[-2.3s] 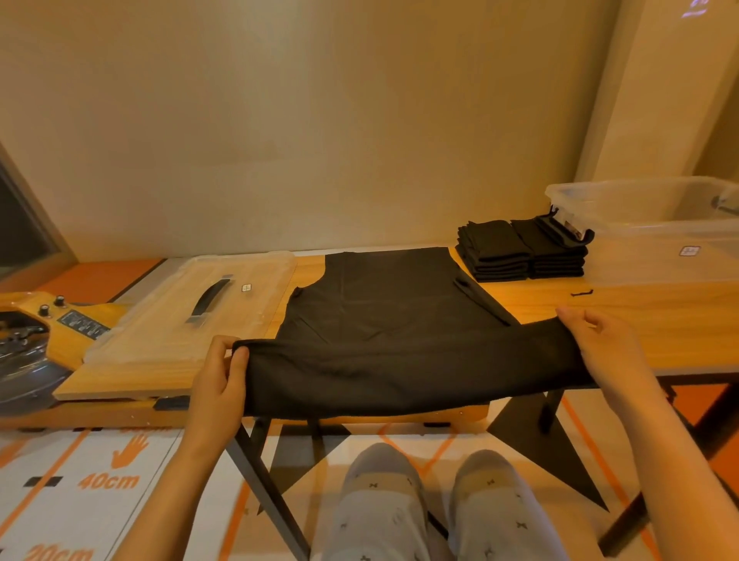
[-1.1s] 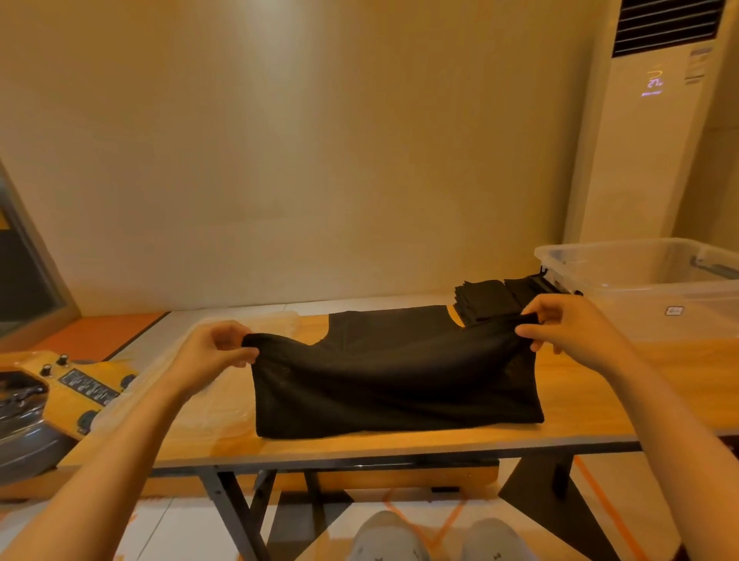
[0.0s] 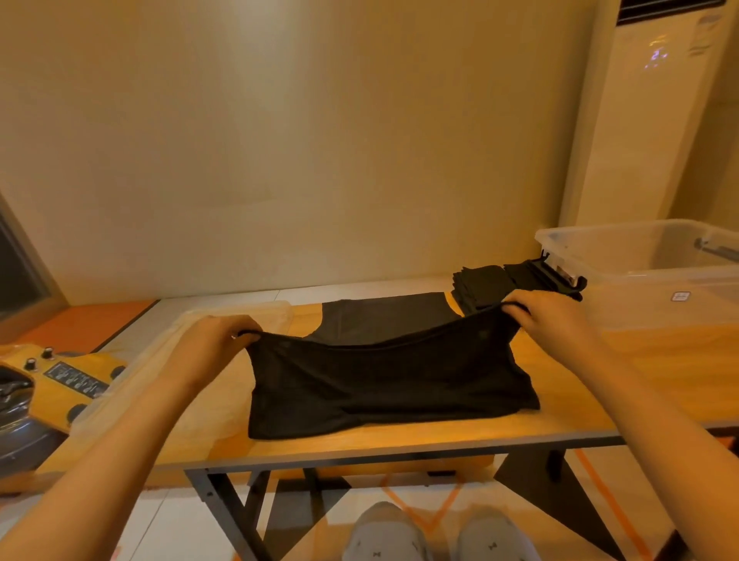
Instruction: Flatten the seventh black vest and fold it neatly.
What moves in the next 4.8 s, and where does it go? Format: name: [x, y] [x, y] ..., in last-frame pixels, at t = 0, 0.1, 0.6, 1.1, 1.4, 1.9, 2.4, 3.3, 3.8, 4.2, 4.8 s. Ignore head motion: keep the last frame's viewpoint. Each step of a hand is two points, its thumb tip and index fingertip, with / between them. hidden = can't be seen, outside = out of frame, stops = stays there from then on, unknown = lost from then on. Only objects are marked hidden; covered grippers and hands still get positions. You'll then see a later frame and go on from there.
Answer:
black vest: [390, 372] [385, 359] [375, 317] [329, 157] [329, 254] [337, 352] [346, 408] [383, 418] [375, 363] [375, 367] [371, 339]
left hand: [252, 337]/[262, 334] [236, 322]/[245, 319] [260, 253]/[264, 254] [167, 103]/[171, 96] [184, 242]/[189, 229] [197, 410]/[210, 393] [162, 474]/[177, 467] [208, 392]/[218, 389] [275, 291]/[274, 287] [284, 303]/[280, 302] [364, 356]/[353, 327]
right hand: [506, 304]/[500, 305] [514, 286]/[505, 287] [461, 227]/[456, 234] [464, 76]/[457, 67] [458, 206]/[448, 191] [488, 328]/[474, 330] [560, 400]/[544, 398] [535, 345]/[527, 356] [452, 269]/[452, 271] [444, 278]/[439, 277] [366, 345]/[368, 324]

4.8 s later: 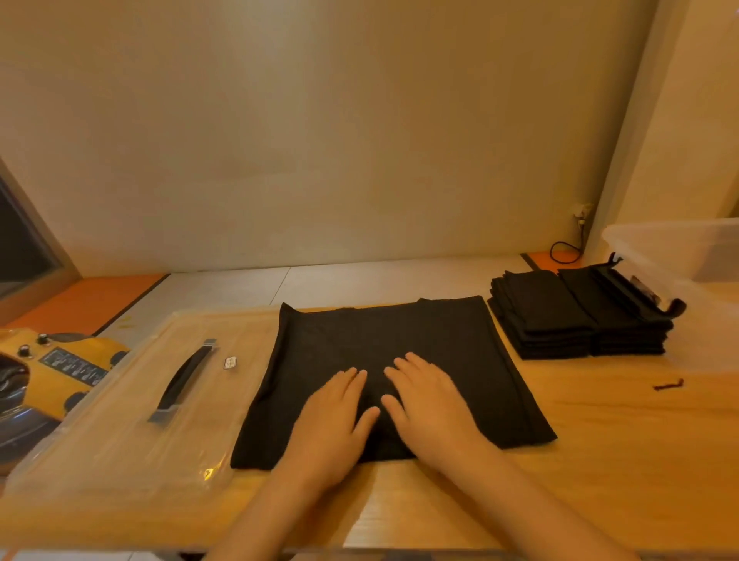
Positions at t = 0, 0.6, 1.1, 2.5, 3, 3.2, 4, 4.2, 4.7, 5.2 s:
black vest: [387, 376] [398, 393] [413, 436] [410, 455] [408, 452] [408, 451] [411, 447] [405, 438] stops
left hand: [377, 400]/[364, 356] [332, 450]/[297, 408] [334, 502]/[294, 448] [305, 354]/[305, 343] [304, 354]/[305, 346] [304, 352]/[303, 347] [294, 352]/[299, 349] [295, 328]/[300, 316] [317, 336]/[314, 306] [343, 436]/[342, 393]
right hand: [381, 387]/[384, 352] [495, 433]/[509, 390] [520, 494]/[538, 438] [497, 337]/[481, 331] [480, 330]/[475, 327] [484, 332]/[477, 326] [492, 323]/[487, 319] [483, 309]/[485, 314] [470, 332]/[461, 310] [475, 425]/[470, 380]

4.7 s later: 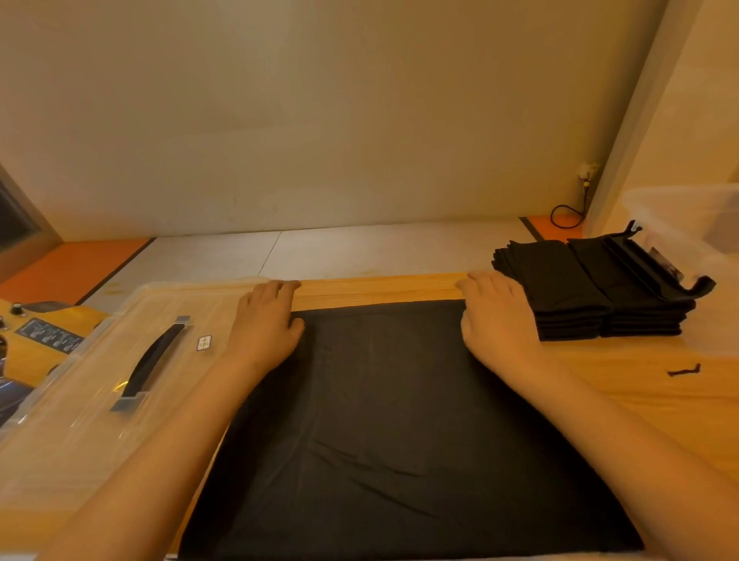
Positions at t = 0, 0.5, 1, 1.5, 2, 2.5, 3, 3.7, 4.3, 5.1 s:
black vest: [395, 422] [393, 430] [398, 443] [390, 466] [258, 337] [363, 339] [384, 388] [411, 392] [398, 426] [402, 432]
left hand: [299, 316]/[296, 281] [325, 434]/[325, 383] outside/[261, 481] [158, 440]/[167, 446] outside [343, 180]/[342, 178] [432, 323]/[414, 292] [417, 439]/[403, 370] [335, 527]/[324, 429] [350, 441]/[344, 381]
right hand: [469, 311]/[460, 287] [472, 418]/[468, 368] outside/[517, 486] [601, 465]/[575, 457] [493, 165]/[499, 204] [505, 347]/[520, 363] [543, 400]/[539, 394] [565, 443]/[567, 419] [627, 504]/[601, 478] [475, 502]/[484, 411]

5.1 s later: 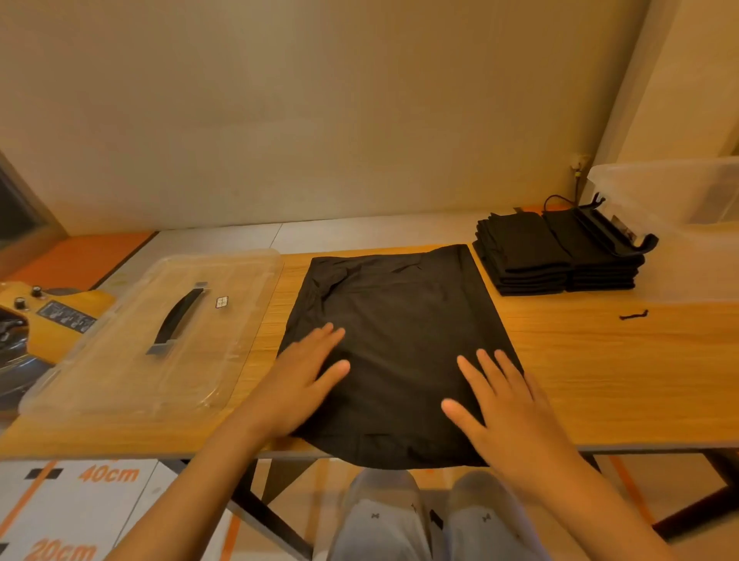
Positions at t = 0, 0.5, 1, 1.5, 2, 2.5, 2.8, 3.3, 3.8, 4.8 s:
black vest: [393, 353] [399, 362] [396, 361] [394, 356] [393, 360] [390, 362] [390, 361] [394, 360] [395, 367] [386, 324]
left hand: [351, 362]/[346, 323] [324, 284]/[312, 267] [322, 285]/[311, 275] [303, 416]/[293, 360] [283, 396]/[270, 398] [269, 398]/[253, 391] [310, 454]/[262, 387] [292, 476]/[312, 416] [274, 454]/[300, 440] [306, 274]/[306, 278]
right hand: [448, 395]/[461, 342] [443, 316]/[457, 289] [440, 309]/[452, 283] [474, 369]/[475, 325] [507, 407]/[515, 382] [504, 418]/[518, 387] [473, 462]/[486, 395] [537, 479]/[503, 418] [553, 445]/[536, 428] [478, 276]/[476, 251]

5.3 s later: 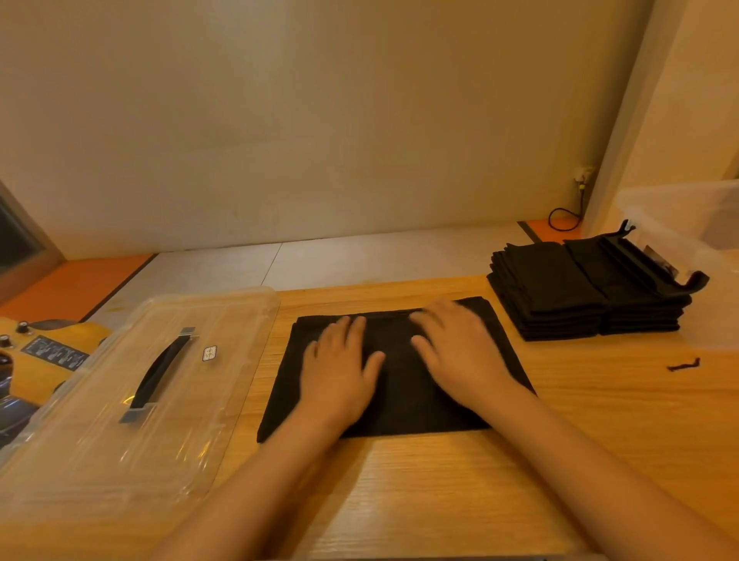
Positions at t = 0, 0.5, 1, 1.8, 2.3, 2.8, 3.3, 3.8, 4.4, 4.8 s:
black vest: [395, 370] [391, 393] [394, 415] [404, 414] [403, 415] [397, 411] [405, 417] [417, 468] [416, 385] [407, 384]
left hand: [379, 346]/[358, 310] [354, 341]/[345, 305] [388, 368]/[372, 330] [353, 329]/[344, 304] [353, 324]/[340, 292] [375, 505]/[358, 413] [368, 559]/[364, 476] outside/[368, 549] [346, 333]/[343, 350] [342, 333]/[338, 335]
right hand: [413, 332]/[411, 305] [416, 380]/[424, 339] [412, 424]/[426, 362] [409, 327]/[410, 300] [412, 311]/[423, 281] [448, 445]/[451, 382] outside/[451, 478] outside/[495, 553] [456, 324]/[460, 328] [453, 324]/[462, 315]

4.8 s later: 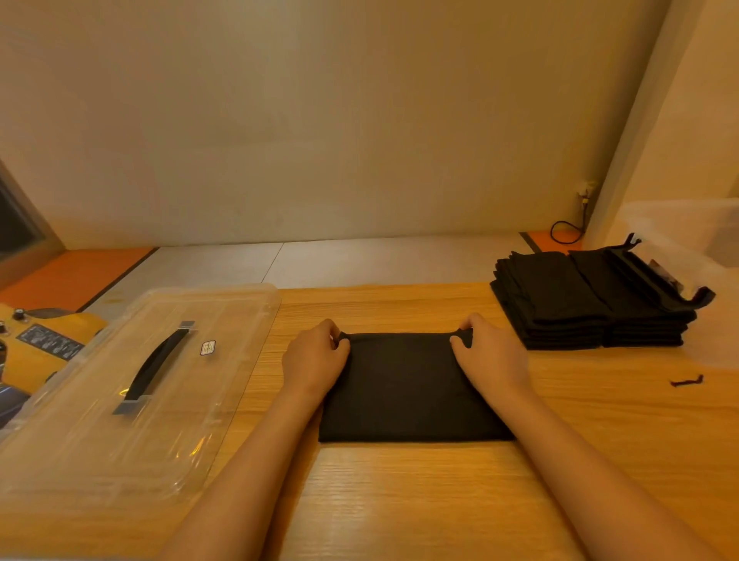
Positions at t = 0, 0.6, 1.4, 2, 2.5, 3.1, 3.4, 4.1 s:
black vest: [406, 387] [401, 385] [428, 409] [416, 441] [431, 475] [443, 488] [435, 440] [431, 444]
left hand: [342, 333]/[338, 335] [371, 353]/[365, 322] [375, 386]/[373, 338] [400, 444]/[402, 390] outside/[403, 484] [369, 503]/[394, 488] [381, 403]/[377, 392] [374, 430]/[398, 416]
right hand: [455, 329]/[464, 321] [422, 350]/[425, 322] [443, 447]/[455, 395] [409, 458]/[419, 392] outside/[447, 478] [492, 496]/[480, 482] [475, 403]/[481, 380] [481, 435]/[472, 414]

